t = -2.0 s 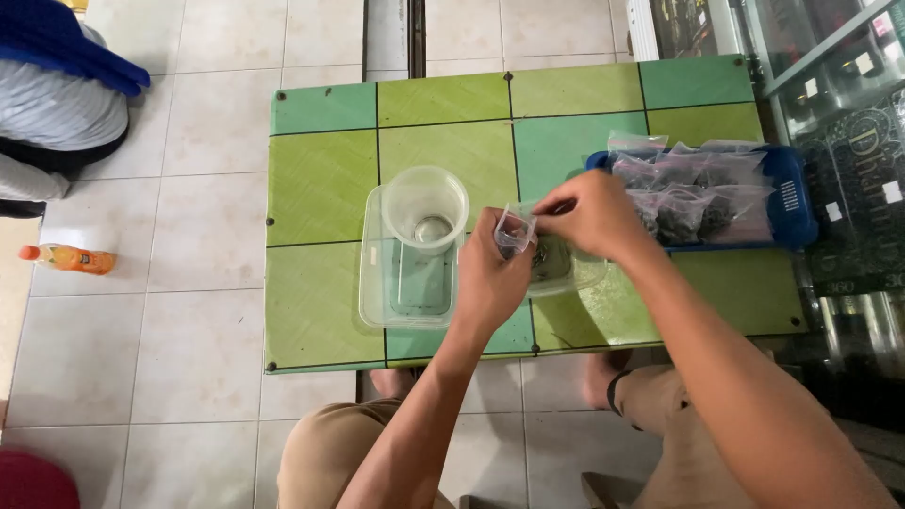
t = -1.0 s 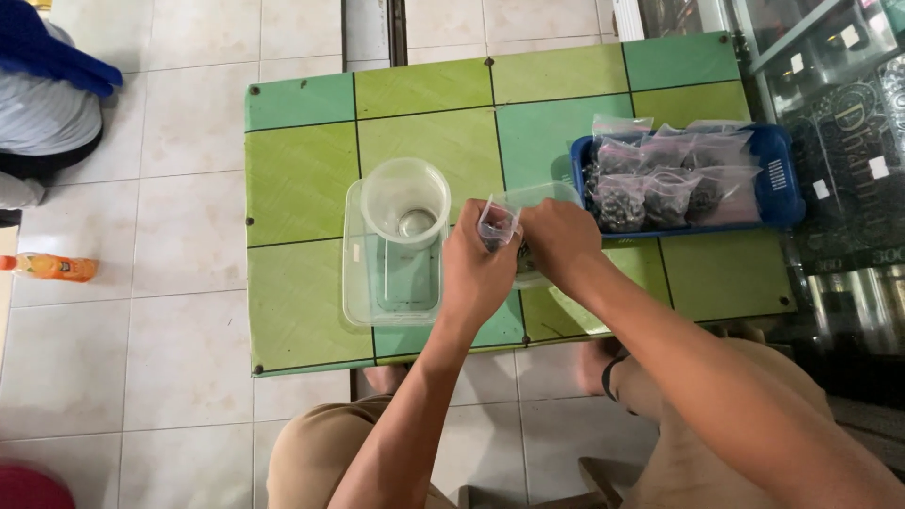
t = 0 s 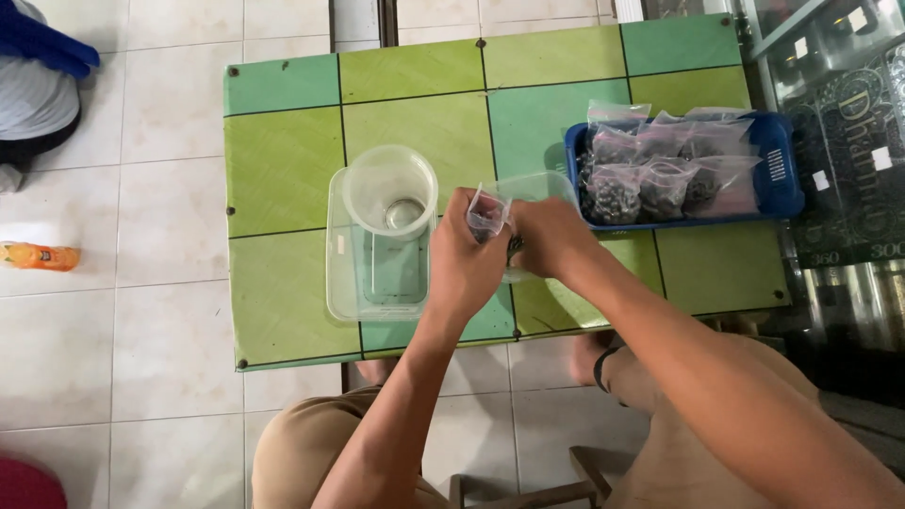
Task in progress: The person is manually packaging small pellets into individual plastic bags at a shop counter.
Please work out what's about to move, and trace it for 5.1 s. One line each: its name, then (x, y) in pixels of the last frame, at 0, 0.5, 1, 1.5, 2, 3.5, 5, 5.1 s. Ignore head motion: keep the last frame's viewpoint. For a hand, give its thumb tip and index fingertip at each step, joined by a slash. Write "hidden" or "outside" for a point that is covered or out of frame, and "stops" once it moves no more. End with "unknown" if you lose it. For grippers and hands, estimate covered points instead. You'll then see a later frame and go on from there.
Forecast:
right hand: (512, 255)/(512, 231) (497, 233)/(497, 232) (534, 219)/(525, 195) (514, 236)/(518, 232) (508, 210)/(512, 212) (530, 218)/(524, 205) (520, 223)/(532, 237) (518, 223)/(532, 239)

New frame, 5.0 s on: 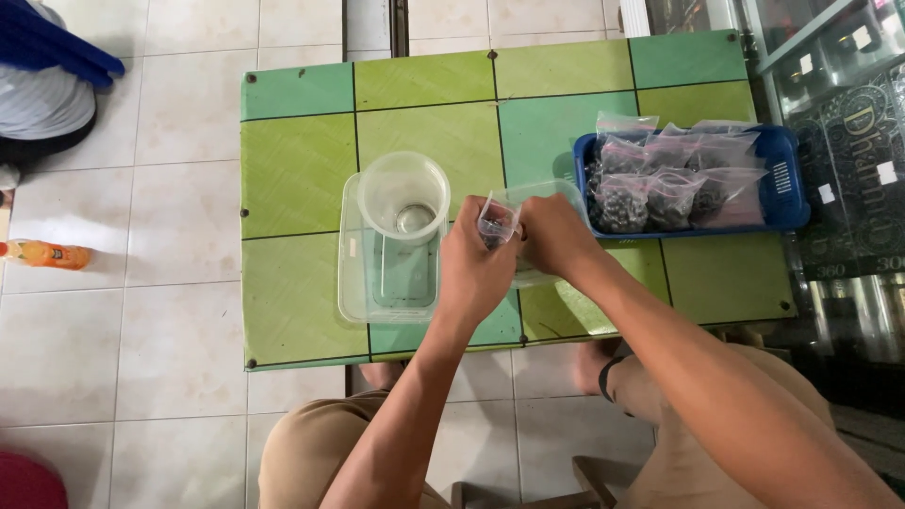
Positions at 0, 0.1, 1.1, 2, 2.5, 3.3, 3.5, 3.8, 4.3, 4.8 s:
right hand: (528, 230)/(540, 244) (526, 230)/(540, 246) (515, 243)/(516, 245) (533, 206)/(528, 185) (513, 259)/(514, 234) (514, 225)/(518, 230) (539, 178)/(541, 170) (535, 199)/(529, 184) (521, 239)/(525, 245) (516, 230)/(522, 233)

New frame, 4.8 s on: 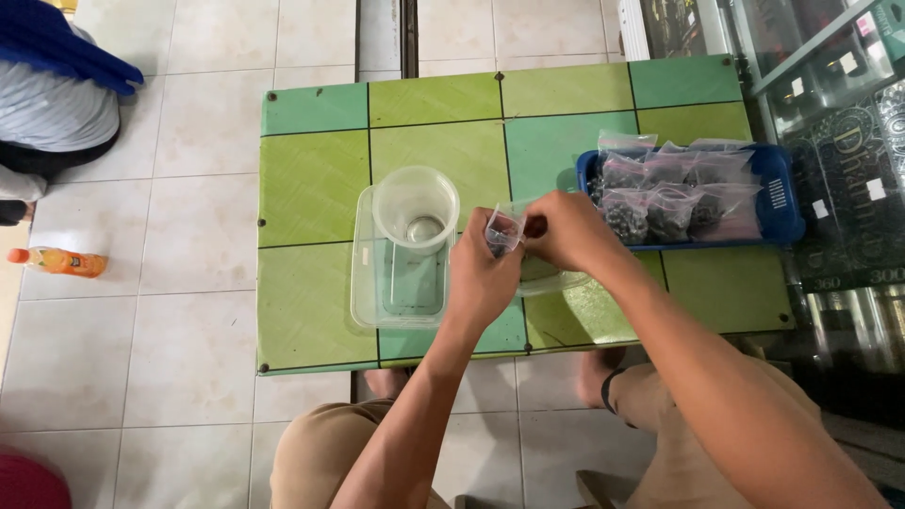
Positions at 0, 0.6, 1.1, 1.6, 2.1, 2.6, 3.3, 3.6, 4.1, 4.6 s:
right hand: (522, 241)/(528, 244) (531, 252)/(533, 227) (520, 257)/(536, 254) (534, 215)/(530, 190) (542, 257)/(543, 261) (543, 202)/(551, 189) (533, 243)/(542, 252) (532, 241)/(541, 252) (524, 246)/(531, 254) (520, 231)/(527, 223)

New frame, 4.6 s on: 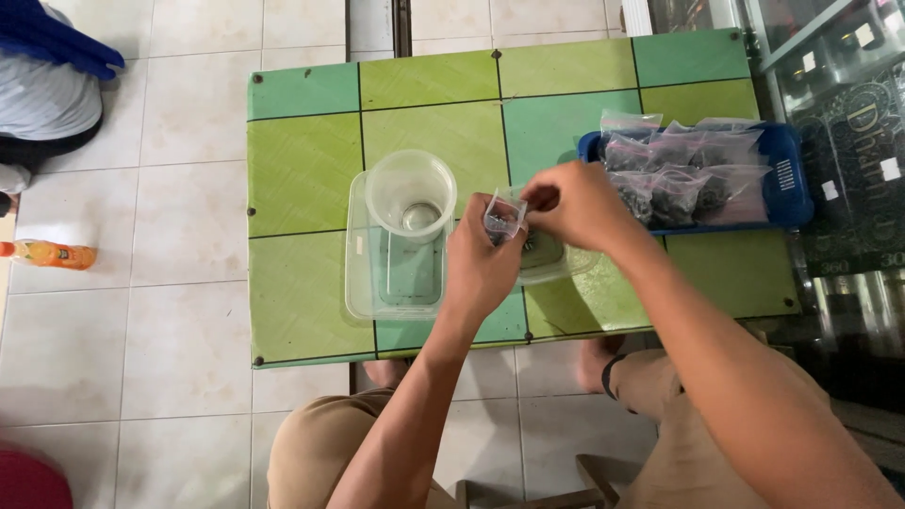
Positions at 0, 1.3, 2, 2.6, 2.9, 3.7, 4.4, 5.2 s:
right hand: (519, 217)/(525, 208) (522, 238)/(532, 233) (521, 215)/(527, 227) (530, 249)/(533, 243) (525, 245)/(532, 240) (540, 252)/(538, 251) (539, 232)/(531, 233) (540, 194)/(533, 181)

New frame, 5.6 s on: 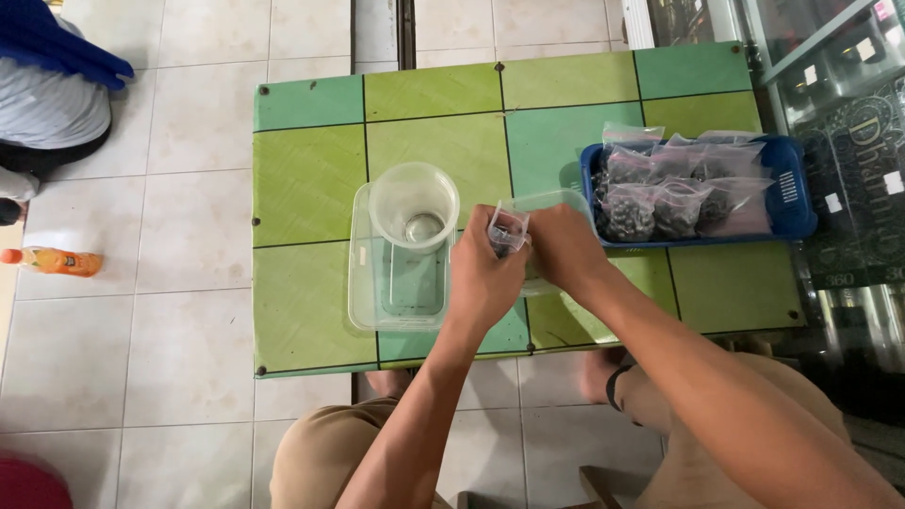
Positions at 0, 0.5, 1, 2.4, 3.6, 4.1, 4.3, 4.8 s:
right hand: (533, 240)/(538, 244) (525, 240)/(530, 248) (544, 206)/(540, 185) (546, 223)/(535, 200) (530, 258)/(526, 241) (533, 228)/(548, 245) (541, 200)/(539, 191) (549, 250)/(549, 243)

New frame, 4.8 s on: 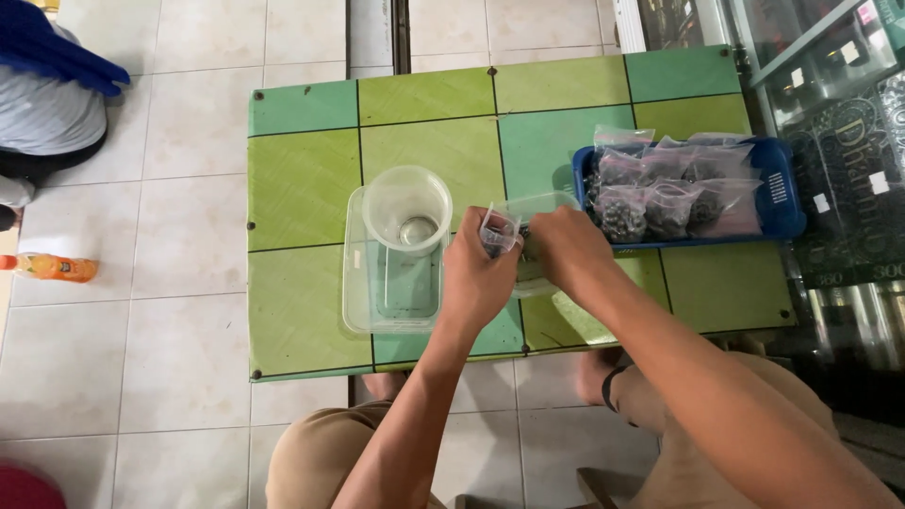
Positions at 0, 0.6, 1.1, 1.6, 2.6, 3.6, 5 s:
right hand: (544, 252)/(544, 245) (536, 199)/(540, 188) (533, 259)/(530, 256) (530, 219)/(530, 188) (531, 214)/(529, 184) (518, 225)/(521, 228) (525, 208)/(530, 187)

